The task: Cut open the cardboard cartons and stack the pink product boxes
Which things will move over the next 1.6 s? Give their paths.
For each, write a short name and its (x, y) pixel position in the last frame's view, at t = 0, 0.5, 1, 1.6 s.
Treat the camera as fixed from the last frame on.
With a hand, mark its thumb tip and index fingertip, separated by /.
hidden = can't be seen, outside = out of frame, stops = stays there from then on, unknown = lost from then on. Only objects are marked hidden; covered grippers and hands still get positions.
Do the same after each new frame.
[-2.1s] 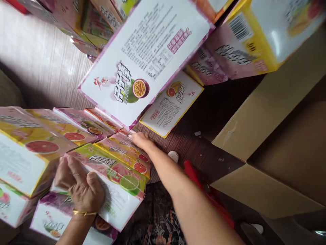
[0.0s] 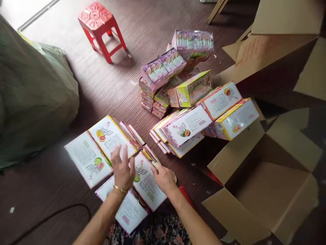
small white box cutter: (155, 165) (127, 122) (146, 148) (144, 139)
left hand: (131, 156)/(126, 143) (119, 129)/(108, 121) stops
right hand: (153, 168)/(155, 168) (129, 122)/(129, 126) (144, 147)/(147, 152) (144, 137)/(146, 142)

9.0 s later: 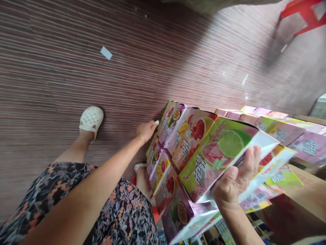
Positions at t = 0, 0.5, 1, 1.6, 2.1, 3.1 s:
small white box cutter: (156, 122) (155, 121) (151, 129) (120, 157) (179, 190) (154, 177)
left hand: (159, 124)/(155, 128) (157, 121)/(153, 125) (151, 131)/(148, 134) (121, 158)/(117, 161) (180, 193)/(173, 190) (156, 184)/(152, 181)
right hand: (232, 171)/(253, 151) (229, 169)/(249, 150) (233, 169)/(255, 149) (213, 227)/(228, 221) (207, 219)/(216, 208) (207, 215)/(215, 201)

